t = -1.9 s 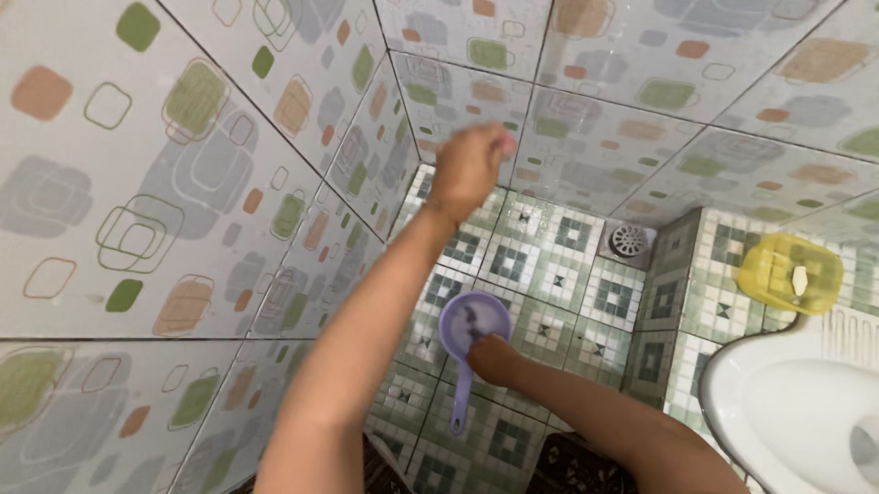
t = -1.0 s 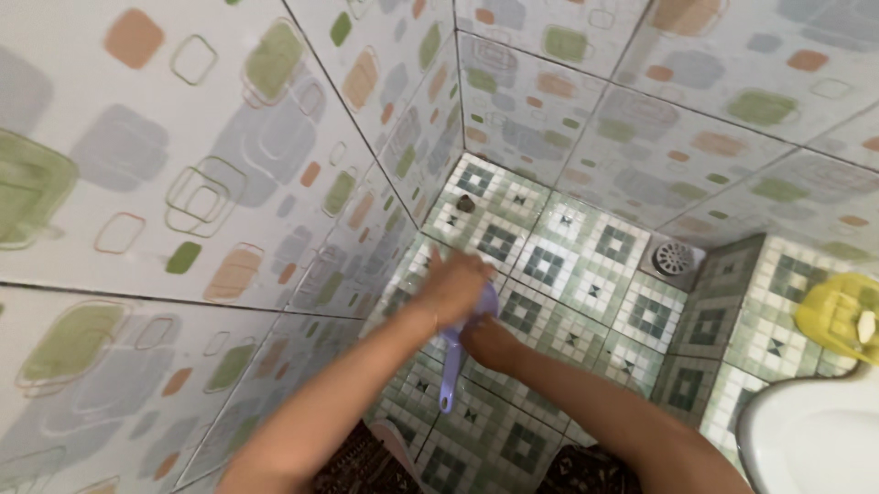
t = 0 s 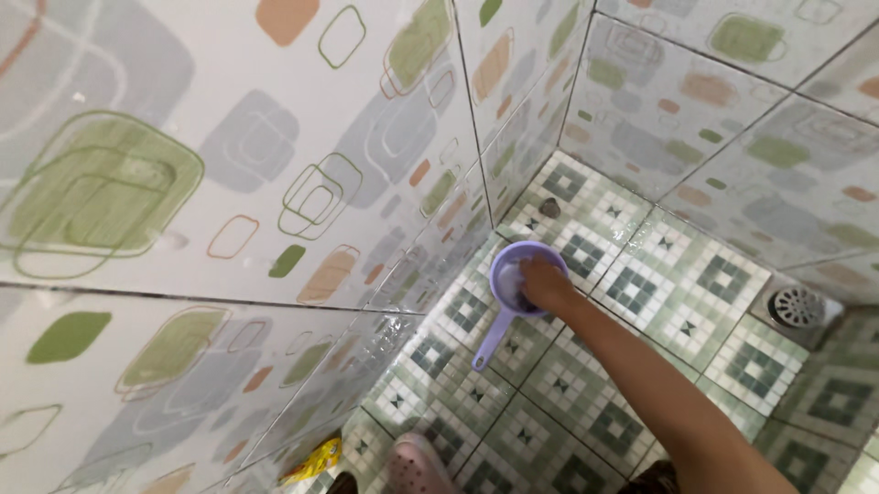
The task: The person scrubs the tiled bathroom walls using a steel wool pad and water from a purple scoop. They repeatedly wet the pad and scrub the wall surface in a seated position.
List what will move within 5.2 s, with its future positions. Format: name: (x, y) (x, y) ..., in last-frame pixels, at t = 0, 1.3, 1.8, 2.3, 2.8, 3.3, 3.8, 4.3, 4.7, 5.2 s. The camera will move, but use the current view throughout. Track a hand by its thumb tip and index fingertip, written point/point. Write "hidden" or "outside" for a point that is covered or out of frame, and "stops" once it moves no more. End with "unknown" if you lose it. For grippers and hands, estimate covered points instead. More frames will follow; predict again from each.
gray steel wool pad: hidden hidden (507, 15) (495, 153) outside (506, 36) outside outside outside (537, 72)
left hand: outside/(606, 478) (509, 247)/(519, 208) (416, 261)/(409, 208) (388, 271)/(388, 221) (388, 295)/(391, 243) (317, 292)/(327, 230) (330, 286)/(335, 229) (338, 272)/(338, 222) stops
right hand: (518, 284)/(519, 260) (508, 272)/(506, 254) (504, 29)/outside (513, 121)/(534, 103) outside outside outside outside outside (579, 4)/outside

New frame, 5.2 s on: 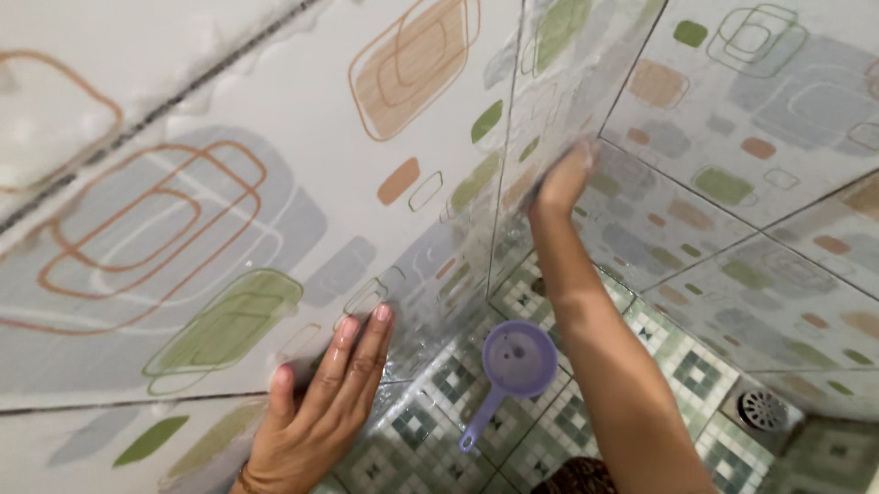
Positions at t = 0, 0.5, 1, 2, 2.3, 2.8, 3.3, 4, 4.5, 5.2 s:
purple plastic water scoop: (519, 361) (519, 361) (519, 361) (519, 361) (519, 361) (507, 375) (472, 440) (472, 435) (476, 437) (484, 379)
gray steel wool pad: (544, 181) (536, 205) (530, 225) (533, 263) (535, 269) (546, 282) (513, 242) (511, 238) (498, 292) (513, 282)
left hand: (367, 363)/(378, 313) (366, 364)/(379, 313) (372, 359)/(381, 312) (380, 356)/(391, 312) (476, 395)/(485, 371) (487, 415)/(494, 404) outside/(466, 436) (516, 462)/(486, 393) (507, 475)/(497, 401) (525, 408)/(500, 345)

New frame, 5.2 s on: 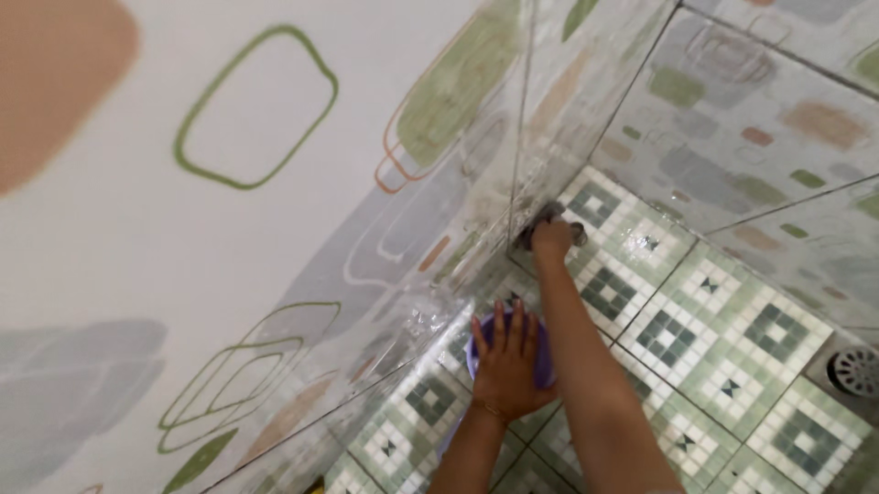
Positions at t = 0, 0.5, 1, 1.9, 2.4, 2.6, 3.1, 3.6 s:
purple plastic water scoop: (510, 354) (513, 348) (514, 347) (488, 360) (486, 393) (503, 393) (481, 423) (499, 396)
gray steel wool pad: (541, 225) (625, 92) (580, 174) (493, 135) (369, 258) (338, 281) (80, 405) (420, 18)
left hand: (562, 387)/(528, 313) (558, 381)/(528, 311) (557, 379)/(529, 309) (562, 395)/(541, 322) (552, 427)/(536, 349) (546, 444)/(531, 359) (532, 439)/(497, 361) (513, 435)/(465, 362)
right hand: (547, 216)/(552, 215) (604, 128)/(637, 94) (576, 178)/(576, 167) (485, 170)/(496, 122) (385, 282)/(347, 274) (377, 282)/(283, 314) (174, 437)/(80, 461) outside

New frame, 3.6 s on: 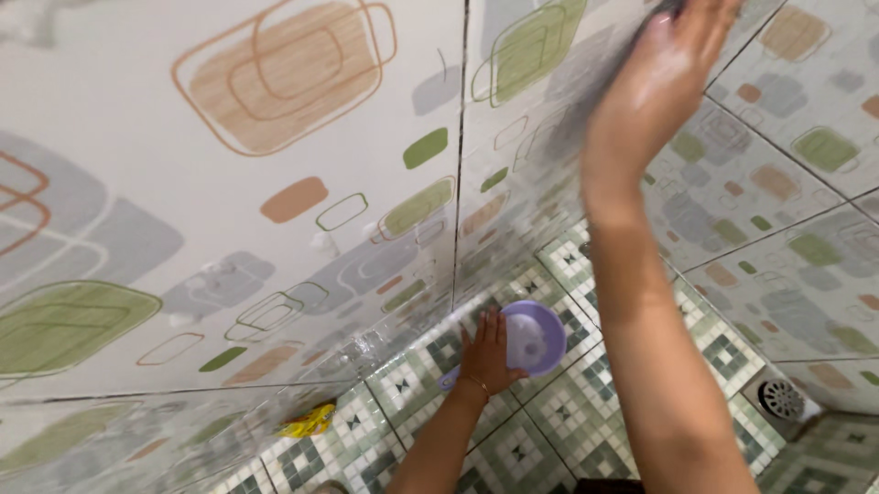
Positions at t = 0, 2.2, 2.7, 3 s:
gray steel wool pad: (652, 30) (665, 29) (659, 79) (470, 127)
left hand: (528, 378)/(500, 315) (516, 375)/(494, 315) (488, 379)/(478, 334) (480, 390)/(474, 342)
right hand: (658, 22)/outside outside (614, 105)/(657, 65) (423, 191)/(461, 139)

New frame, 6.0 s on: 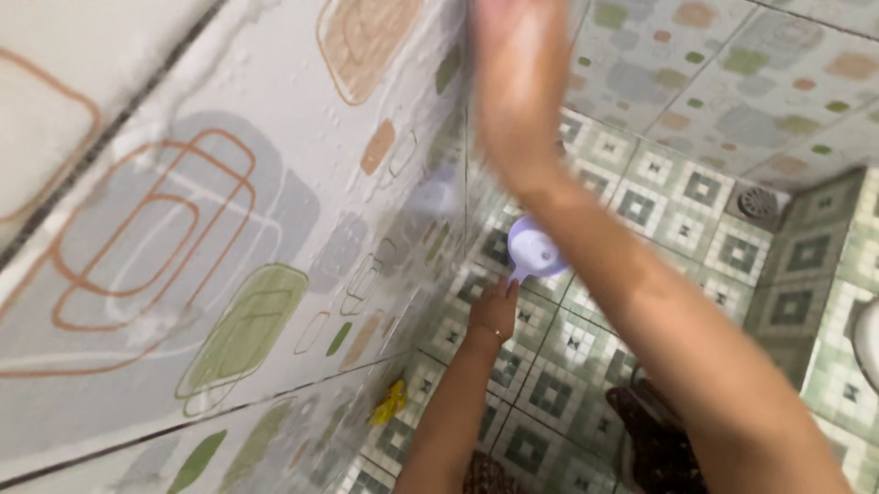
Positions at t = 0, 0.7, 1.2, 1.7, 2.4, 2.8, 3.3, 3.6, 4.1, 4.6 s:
purple plastic water scoop: (538, 247) (538, 247) (538, 247) (549, 237) (550, 237) (548, 239) (549, 236) (549, 230) (546, 235) (547, 264)
gray steel wool pad: (471, 34) (518, 50) (527, 46) (486, 156) (517, 98) (474, 172) (522, 86) (500, 120) (524, 59) (477, 193)
left hand: (512, 298)/(513, 277) (508, 303)/(507, 278) (531, 297)/(501, 258) (556, 269)/(507, 237) (559, 267)/(503, 232) (556, 272)/(502, 237) (558, 272)/(501, 233) (559, 271)/(501, 234) (557, 270)/(499, 235) (553, 302)/(498, 269)
right hand: (465, 55)/outside (484, 100)/(509, 49) (526, 85)/(523, 52) (470, 183)/(487, 145) (511, 127)/(516, 94) (461, 212)/(467, 172) (536, 59)/(532, 45) (481, 158)/(495, 123) (539, 44)/(545, 18) (462, 220)/(476, 183)

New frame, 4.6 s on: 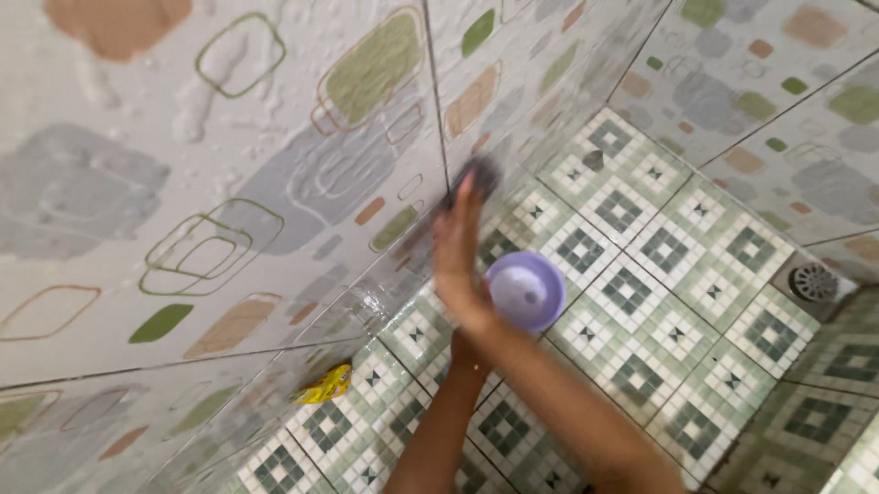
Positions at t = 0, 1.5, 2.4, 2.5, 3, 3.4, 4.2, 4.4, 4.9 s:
purple plastic water scoop: (523, 292) (507, 311) (494, 304) (502, 306) (498, 310) (501, 308) (494, 299) (488, 302) (480, 327)
gray steel wool pad: (471, 184) (582, 92) (525, 162) (547, 146) (530, 142) (555, 143) (559, 158) (535, 182) (476, 238)
left hand: (531, 333)/(481, 278) (538, 351)/(494, 287) (540, 343)/(498, 281) (538, 344)/(496, 283) (538, 348)/(503, 294) (536, 348)/(496, 288) stops
right hand: (444, 211)/(474, 172) (564, 111)/(580, 92) (522, 167)/(532, 153) (547, 138)/(555, 126) (530, 159)/(534, 139) (556, 139)/(551, 131) (581, 142)/(562, 130) (561, 158)/(536, 154) (477, 223)/(471, 222)

